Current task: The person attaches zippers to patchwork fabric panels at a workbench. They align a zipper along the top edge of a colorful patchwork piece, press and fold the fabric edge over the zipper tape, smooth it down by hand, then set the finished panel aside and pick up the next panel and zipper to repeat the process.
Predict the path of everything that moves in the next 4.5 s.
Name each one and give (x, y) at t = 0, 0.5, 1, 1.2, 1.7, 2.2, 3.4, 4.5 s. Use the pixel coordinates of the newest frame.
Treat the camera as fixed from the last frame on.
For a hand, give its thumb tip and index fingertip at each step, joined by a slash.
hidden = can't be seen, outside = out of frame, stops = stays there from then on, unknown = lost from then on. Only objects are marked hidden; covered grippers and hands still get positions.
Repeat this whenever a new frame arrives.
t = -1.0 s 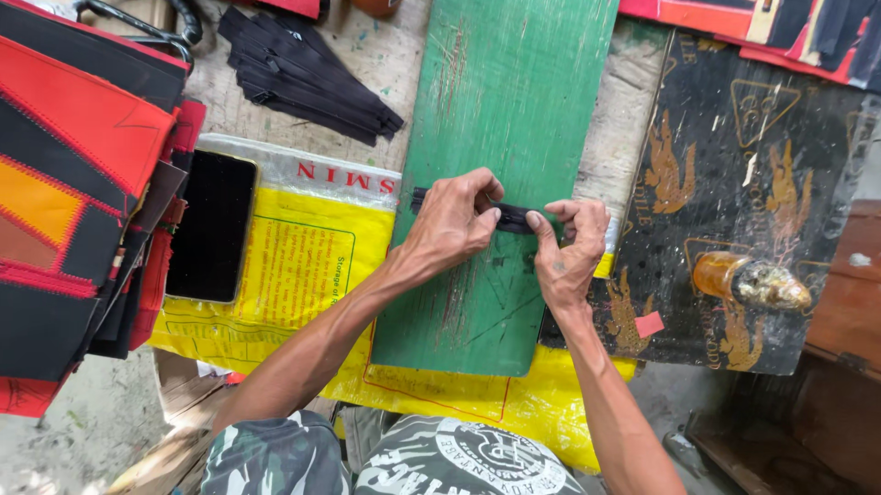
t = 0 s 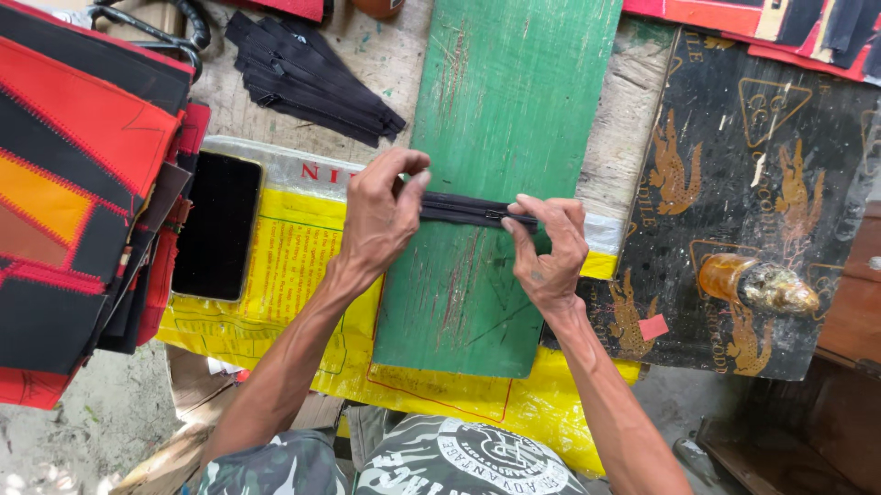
red, yellow and black patchwork panel: (699, 12) (699, 12) outside outside (524, 280) (466, 336) (474, 254) (472, 252)
left hand: (421, 178)/(419, 166) (719, 51)/outside outside outside (465, 284)/(475, 242) (424, 323)/(430, 308) (439, 231)/(439, 217) (439, 229)/(439, 218)
right hand: (512, 221)/(523, 201) (661, 175)/(672, 183) (646, 225)/(654, 230) (747, 215)/(694, 206) (600, 280)/(604, 237) (509, 318)/(537, 292) (544, 212)/(560, 188) unknown

